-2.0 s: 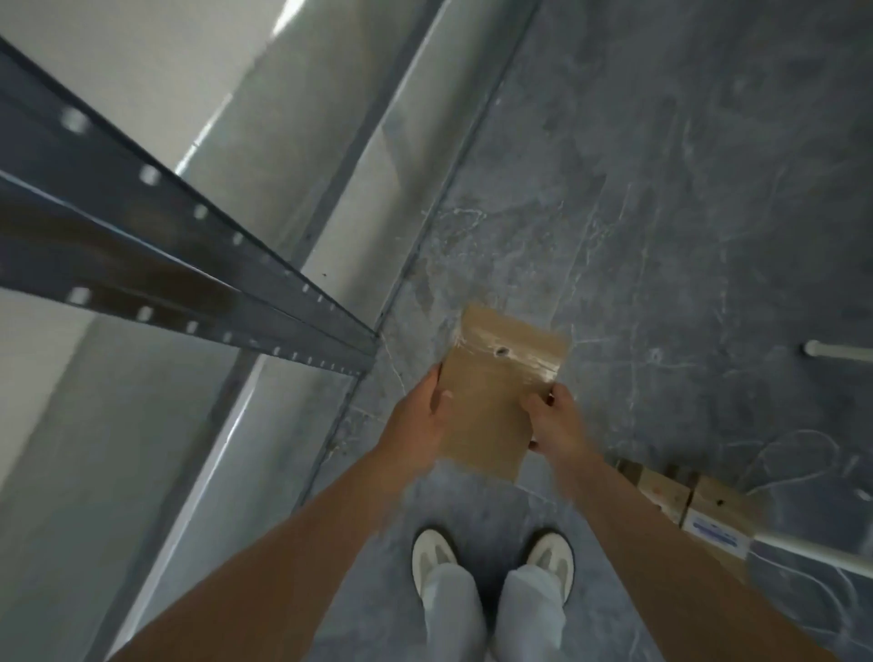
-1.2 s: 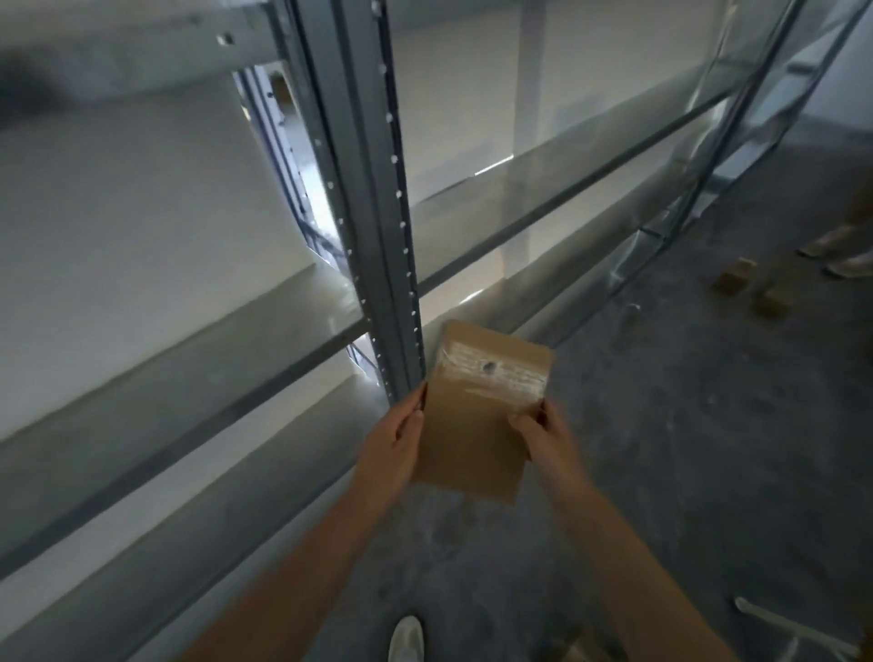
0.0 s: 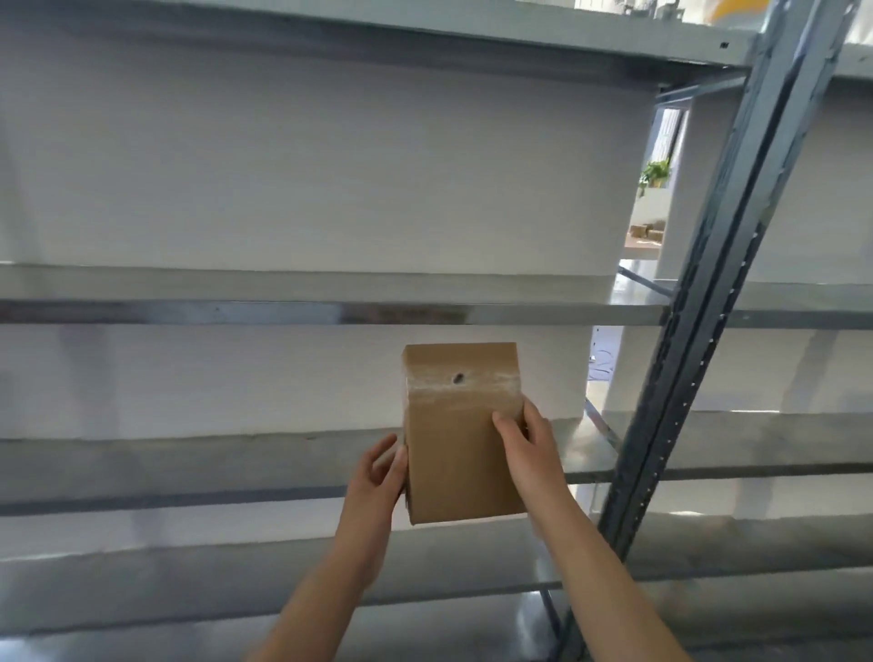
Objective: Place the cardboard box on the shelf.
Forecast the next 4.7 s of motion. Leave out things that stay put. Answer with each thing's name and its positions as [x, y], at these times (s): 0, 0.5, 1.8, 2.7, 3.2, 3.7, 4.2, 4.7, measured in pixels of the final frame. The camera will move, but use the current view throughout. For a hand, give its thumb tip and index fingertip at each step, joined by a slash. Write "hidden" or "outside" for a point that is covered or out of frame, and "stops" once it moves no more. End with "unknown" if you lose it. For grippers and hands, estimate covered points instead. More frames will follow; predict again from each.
brown cardboard box with shipping label and green note: [464, 433] [331, 426] [264, 473] [217, 452] [263, 432] [283, 448] [277, 432] [268, 431]
left hand: [410, 448]/[398, 435] [268, 446]/[279, 431] [153, 459]/[192, 437] [111, 460]/[179, 446] [137, 443]/[194, 429] [175, 449]/[200, 441] [181, 449]/[213, 444] [214, 473]/[158, 429]
right hand: [496, 408]/[504, 390] [351, 397]/[377, 393] [338, 434]/[320, 450] [296, 409]/[338, 382] [357, 380]/[335, 385] [367, 386]/[333, 394] [353, 383]/[358, 372] [367, 368]/[337, 369]

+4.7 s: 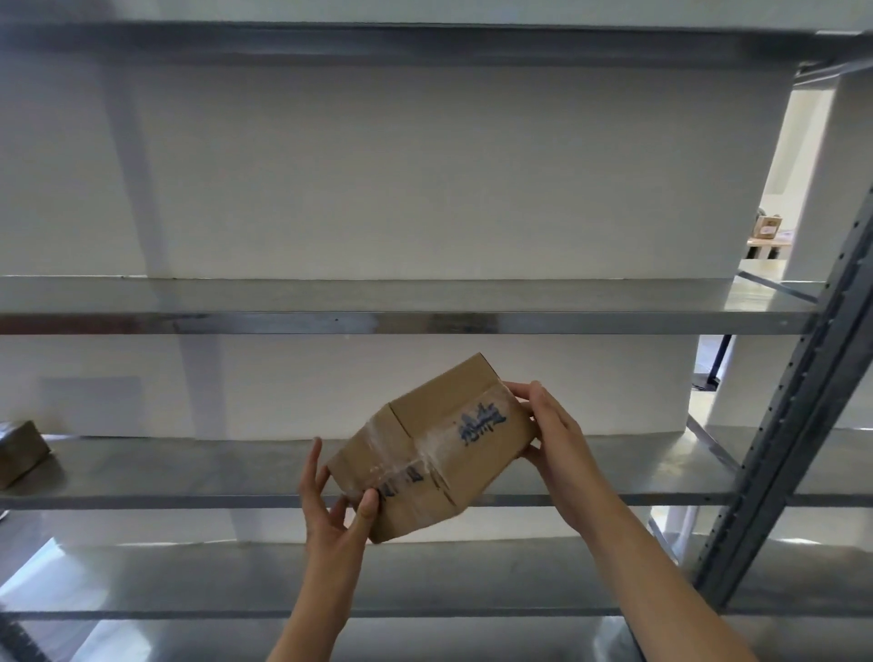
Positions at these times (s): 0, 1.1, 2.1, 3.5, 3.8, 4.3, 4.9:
brown cardboard box with shipping label and green note: [431, 448] [449, 461] [413, 443] outside outside outside outside
left hand: [376, 486]/[326, 441] [371, 473]/[364, 427] [327, 466]/[332, 433] outside unknown
right hand: [533, 386]/[496, 386] [512, 415]/[495, 383] [473, 403]/[458, 377] [39, 539]/outside outside outside outside

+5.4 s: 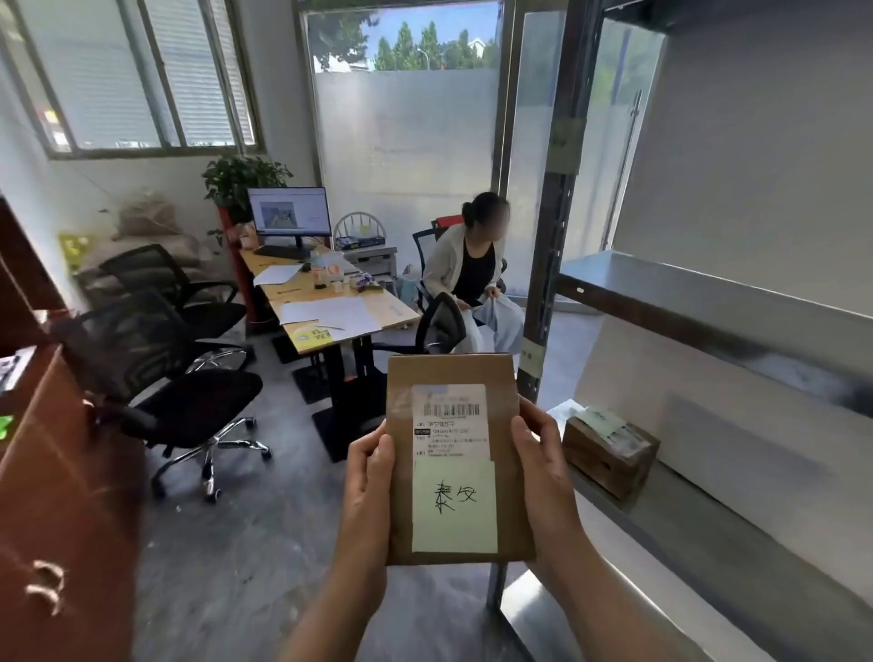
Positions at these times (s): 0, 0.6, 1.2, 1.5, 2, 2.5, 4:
brown cardboard box with shipping label and green note: [457, 459] [455, 371] [494, 318] [496, 302] [506, 300] [516, 275] [657, 251]
left hand: [384, 437]/[397, 434] [410, 340]/[424, 350] [456, 290]/[470, 303] [464, 276]/[479, 281] [476, 273]/[493, 278] [470, 240]/[503, 246] [625, 212]/[637, 227]
right hand: [513, 419]/[511, 399] [501, 354]/[504, 344] [538, 306]/[541, 295] [535, 287]/[544, 281] [545, 279]/[554, 277] [569, 258]/[576, 254] [723, 224]/[712, 227]

